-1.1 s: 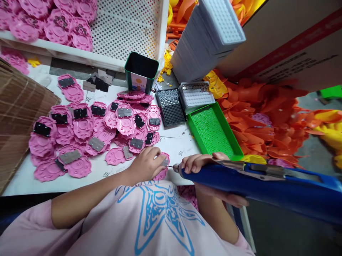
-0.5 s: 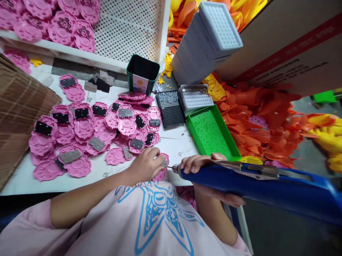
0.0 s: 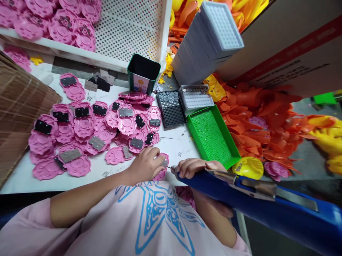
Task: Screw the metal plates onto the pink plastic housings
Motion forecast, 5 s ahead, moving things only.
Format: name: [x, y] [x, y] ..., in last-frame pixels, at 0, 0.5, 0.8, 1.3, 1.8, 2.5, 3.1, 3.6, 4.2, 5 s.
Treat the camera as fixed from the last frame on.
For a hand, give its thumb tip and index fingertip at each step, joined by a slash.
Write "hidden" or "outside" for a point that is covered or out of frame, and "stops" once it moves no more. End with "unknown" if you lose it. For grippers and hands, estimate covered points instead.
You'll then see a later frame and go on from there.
blue electric screwdriver: [251, 198] [256, 191] [260, 187] [259, 80] [232, 68] [231, 66] [257, 148] [249, 154] [249, 164] [247, 166]
left hand: [163, 165]/[163, 159] [162, 165]/[163, 160] [162, 166]/[164, 159] [164, 177]/[165, 155] [159, 169]/[167, 155] [163, 174]/[165, 156] [161, 171]/[165, 162] stops

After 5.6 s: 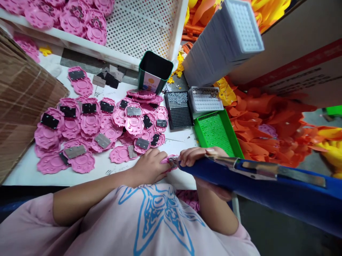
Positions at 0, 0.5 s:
blue electric screwdriver: [256, 183] [300, 205]
right hand: [225, 193]/[210, 151] [299, 223]/[257, 171]

